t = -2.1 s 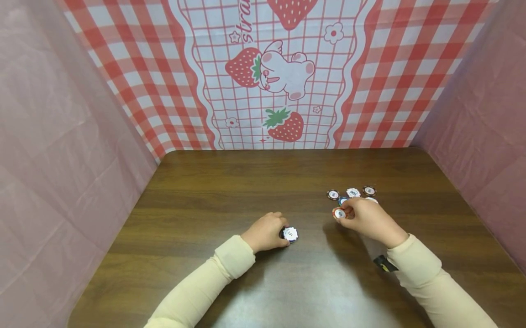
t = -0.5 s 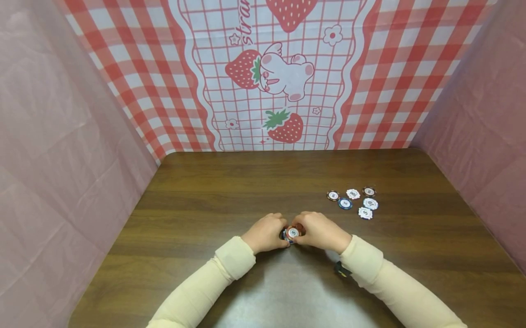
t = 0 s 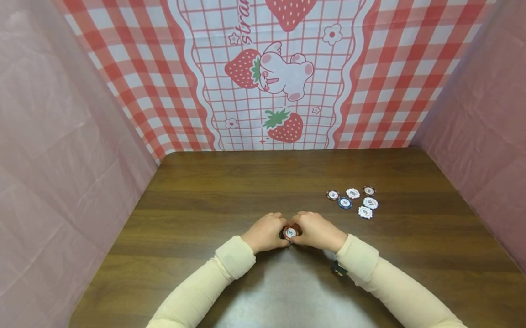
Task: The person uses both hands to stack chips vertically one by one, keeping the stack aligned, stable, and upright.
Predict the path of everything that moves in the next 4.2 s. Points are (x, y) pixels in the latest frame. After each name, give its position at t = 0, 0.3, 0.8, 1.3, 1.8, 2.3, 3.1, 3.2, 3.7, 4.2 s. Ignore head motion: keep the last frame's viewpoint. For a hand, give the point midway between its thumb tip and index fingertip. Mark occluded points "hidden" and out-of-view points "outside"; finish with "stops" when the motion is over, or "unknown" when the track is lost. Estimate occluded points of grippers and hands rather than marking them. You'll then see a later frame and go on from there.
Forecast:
right hand: (295, 234) (296, 234) (296, 235) (296, 233) (313, 220) (340, 213) (364, 215) stops

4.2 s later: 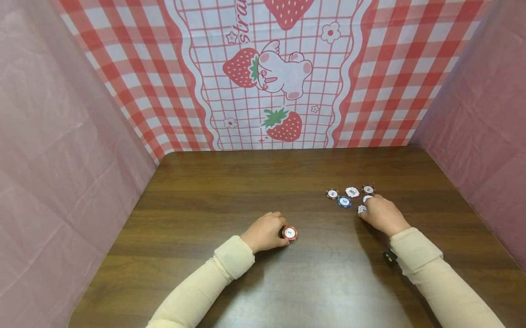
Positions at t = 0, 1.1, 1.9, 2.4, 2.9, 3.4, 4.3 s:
white poker chip marked 5: (362, 210) (364, 212) (351, 208) (329, 210) (310, 218) (298, 228) (290, 233)
right hand: (367, 213) (370, 216) (358, 212) (335, 212) (315, 219) (304, 228) (296, 234)

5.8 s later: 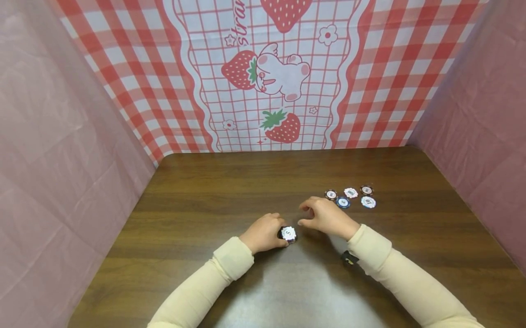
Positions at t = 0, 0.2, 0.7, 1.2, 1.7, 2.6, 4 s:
black-rimmed poker chip: (330, 195) (330, 195) (330, 195) (330, 194) (330, 194) (327, 193) (297, 220)
right hand: (304, 215) (310, 207) (326, 194) (332, 195) (334, 196) (332, 195) (302, 220)

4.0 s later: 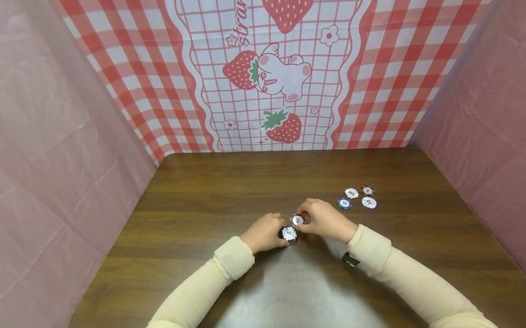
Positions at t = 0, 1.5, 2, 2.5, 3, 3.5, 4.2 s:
black-rimmed poker chip: (298, 220) (289, 232) stops
right hand: (302, 220) (293, 233) (294, 233) (293, 233) (301, 223) (322, 210) (348, 202)

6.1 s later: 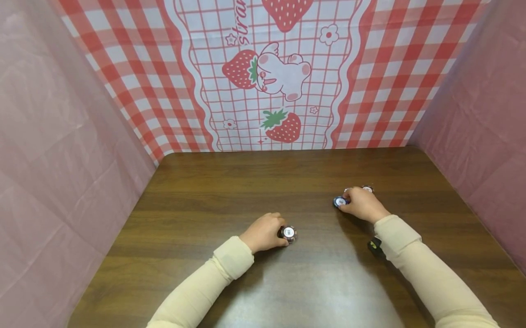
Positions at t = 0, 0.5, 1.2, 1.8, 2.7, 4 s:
blue-rimmed poker chip: (339, 201) (326, 203) (305, 216) (293, 228) (289, 231) (289, 232)
right hand: (345, 204) (332, 204) (311, 217) (298, 230) (295, 233) (310, 216)

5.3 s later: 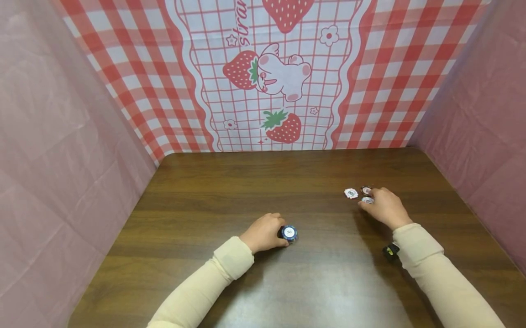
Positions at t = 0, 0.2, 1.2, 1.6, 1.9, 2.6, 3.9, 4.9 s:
white poker chip marked 10: (367, 200) (368, 201) (367, 201) (366, 202) (357, 198) (332, 199) (293, 227) (290, 231)
right hand: (367, 202) (370, 206) (372, 207) (372, 206) (362, 202) (338, 200) (298, 228) (294, 233)

